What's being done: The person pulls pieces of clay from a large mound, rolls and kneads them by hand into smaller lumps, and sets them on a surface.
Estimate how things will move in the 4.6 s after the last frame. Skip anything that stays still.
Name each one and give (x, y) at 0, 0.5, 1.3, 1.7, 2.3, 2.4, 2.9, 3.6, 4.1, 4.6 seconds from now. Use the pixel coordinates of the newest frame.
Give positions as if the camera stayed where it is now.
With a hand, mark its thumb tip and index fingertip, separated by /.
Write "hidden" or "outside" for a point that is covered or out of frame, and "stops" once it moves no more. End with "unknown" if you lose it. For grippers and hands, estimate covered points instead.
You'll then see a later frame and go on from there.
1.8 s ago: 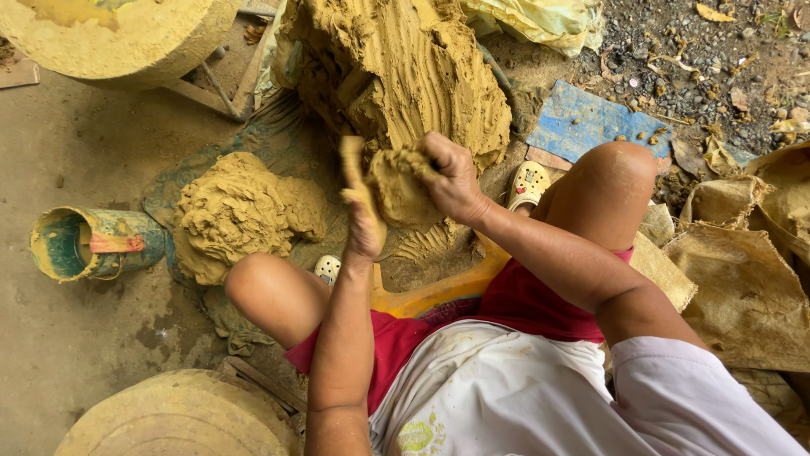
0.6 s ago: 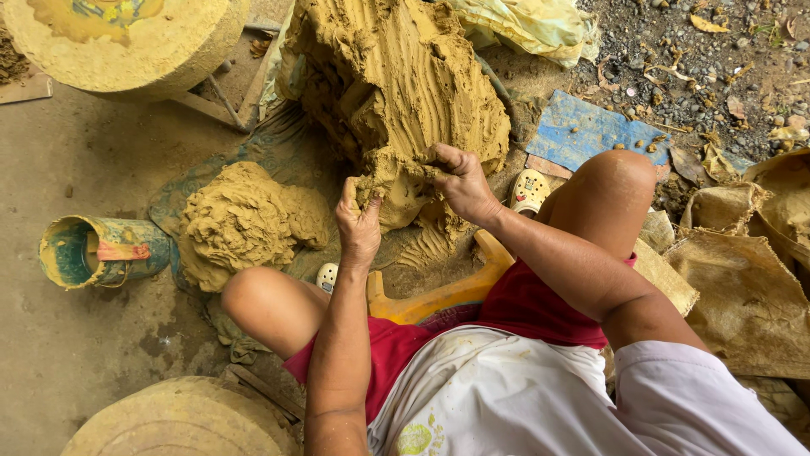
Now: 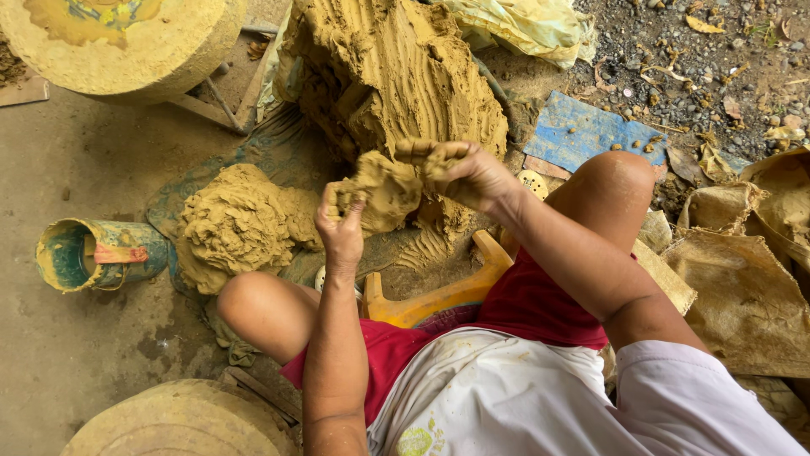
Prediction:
lump of ochre clay: (382, 191) (359, 193) (393, 186) (391, 180) (376, 184) (370, 189) (383, 197) (380, 193) (364, 192) (378, 191)
left hand: (360, 195)/(355, 188) (333, 197)/(330, 195) (370, 188)/(367, 182) (395, 194)/(348, 172) (360, 191)/(355, 183) (360, 191)/(357, 182) (375, 194)/(371, 185) (363, 193)/(360, 184) (355, 191)/(351, 185) (368, 192)/(357, 182)
right hand: (430, 174)/(432, 155) (467, 157)/(458, 141) (404, 177)/(405, 156) (426, 188)/(417, 152) (400, 202)/(387, 177) (405, 214)/(384, 186) (425, 209)/(399, 195) (444, 163)/(437, 143) (467, 146)/(447, 121) (430, 193)/(413, 161)

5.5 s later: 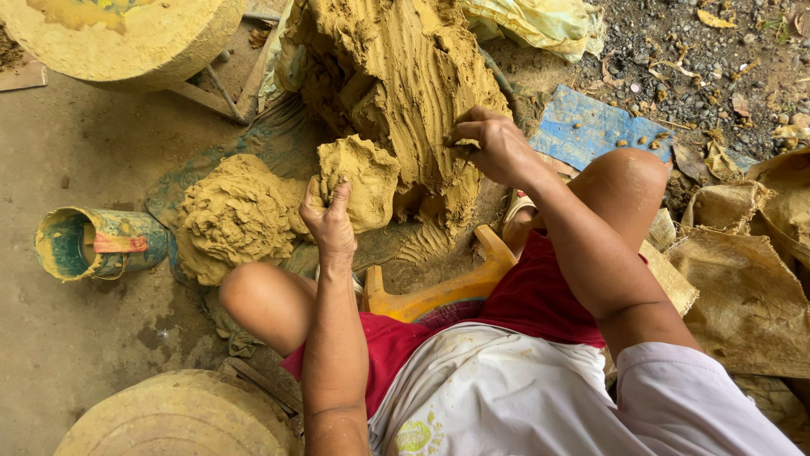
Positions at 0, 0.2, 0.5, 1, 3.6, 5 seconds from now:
lump of ochre clay: (359, 182) (359, 184) (363, 189) (386, 200) hidden hidden
left hand: (345, 182)/(337, 175) (335, 183)/(337, 177) (334, 189)/(344, 171) (368, 202)/(370, 189) (292, 232)/(280, 221) (365, 176)/(355, 139)
right hand: (454, 147)/(450, 148) (472, 142)/(461, 134) (478, 130)/(459, 114) (508, 111)/(530, 59) unknown

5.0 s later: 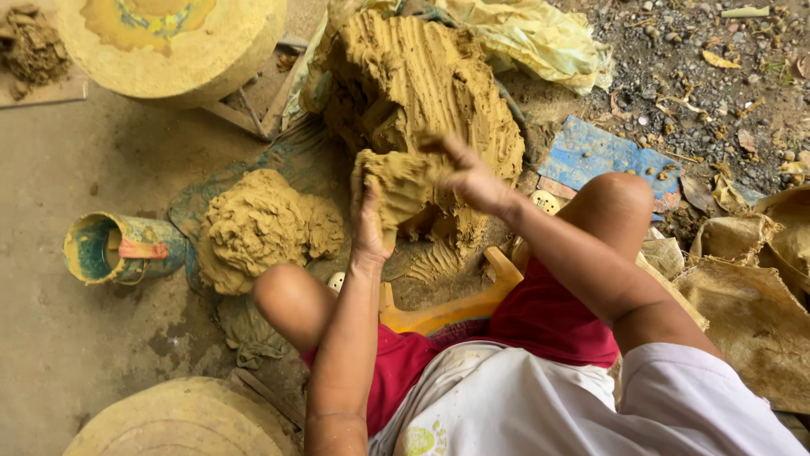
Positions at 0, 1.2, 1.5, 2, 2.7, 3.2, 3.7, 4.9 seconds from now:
lump of ochre clay: (397, 187) (413, 182) (405, 195) (390, 200) (388, 194) (373, 193) stops
left hand: (378, 188)/(368, 153) (380, 202)/(376, 166) (404, 198)/(399, 180) (363, 181)/(369, 199) (357, 179)/(361, 200) (351, 181)/(352, 180) (359, 181)/(362, 183) (363, 184)/(359, 181)
right hand: (434, 170)/(424, 137) (425, 172)/(420, 156) (419, 207)/(407, 172) (418, 221)/(405, 168) (422, 205)/(423, 140) (413, 228)/(389, 205) (401, 231)/(396, 214) (411, 228)/(393, 211)

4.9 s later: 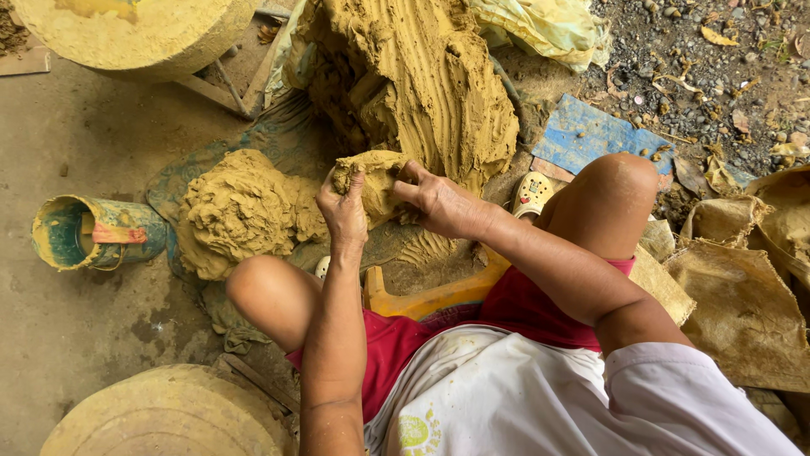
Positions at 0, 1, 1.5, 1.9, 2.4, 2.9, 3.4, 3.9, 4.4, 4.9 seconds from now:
lump of ochre clay: (373, 184) (382, 172) (416, 158) (404, 180) (404, 185) (366, 189) (377, 191) (368, 193) (366, 193) (376, 179)
left hand: (358, 170)/(355, 167) (342, 175)/(345, 153) (360, 185)/(369, 147) (406, 196)/(400, 169) (387, 170)/(392, 168) (354, 169)/(355, 168) (378, 178)/(373, 174) (360, 172)/(359, 169) (351, 175)/(349, 178) (357, 171)/(359, 163)
right hand: (408, 218)/(390, 200) (410, 214)/(425, 121) (434, 146)/(438, 125) (419, 187)/(417, 166) (408, 178)/(408, 162) (415, 192)/(414, 159) (411, 216)/(395, 197) (449, 178)/(453, 172) (521, 119)/(524, 85) (383, 227)/(409, 141)

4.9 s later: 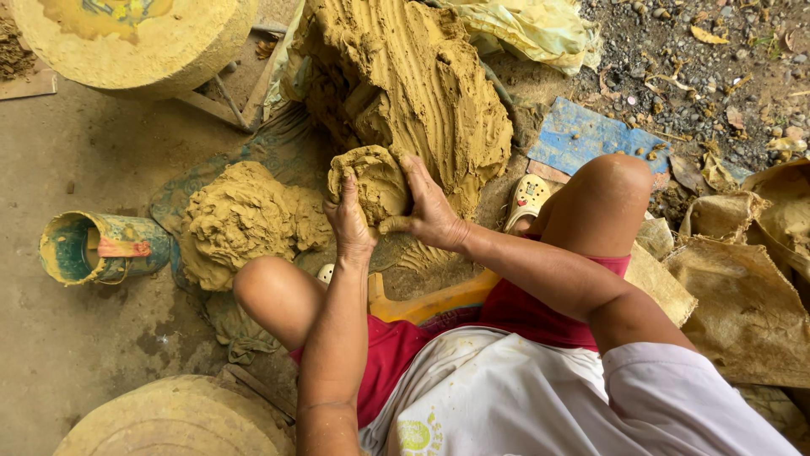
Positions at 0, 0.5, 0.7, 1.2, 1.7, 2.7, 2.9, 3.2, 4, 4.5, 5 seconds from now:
lump of ochre clay: (371, 185) (394, 175) (399, 189) (393, 193) (378, 185) (396, 193) (380, 191) (398, 175) (403, 171) (403, 194) (392, 190)
left hand: (351, 177)/(354, 169) (349, 193)/(364, 155) (343, 194)/(348, 146) (384, 180)/(384, 172) (348, 185)/(357, 180) (376, 191)/(377, 194) (352, 186)/(357, 201) (367, 197)/(372, 184) (393, 188)/(369, 156) (390, 197)/(389, 177) (383, 204)/(371, 177)
right hand: (379, 232)/(401, 147) (421, 177)/(416, 170) (417, 176)/(420, 180) (418, 191)/(404, 117) (405, 198)/(403, 139) (425, 197)/(412, 109) (405, 232)/(401, 139) (409, 163)/(409, 139) (425, 159)/(426, 137) (418, 198)/(401, 158) (435, 185)/(413, 165)

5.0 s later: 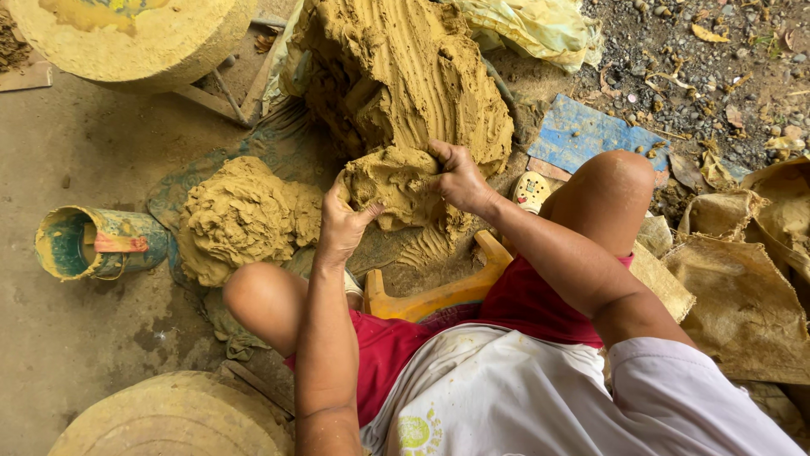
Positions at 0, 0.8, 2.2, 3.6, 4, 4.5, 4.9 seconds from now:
lump of ochre clay: (392, 187) (404, 177) (374, 177) (406, 201) hidden hidden hidden
left hand: (383, 201)/(372, 175) (353, 195)/(299, 146) (364, 183)/(356, 169) (328, 189)/(286, 150) (138, 292)/(124, 279) (168, 282)/(166, 263) (212, 241)/(208, 220)
right hand: (435, 184)/(414, 163) (431, 153)/(424, 142) (421, 212)/(418, 205) (428, 187)/(417, 156) (571, 53)/outside (359, 263)/(347, 246) (375, 148)/(370, 144)

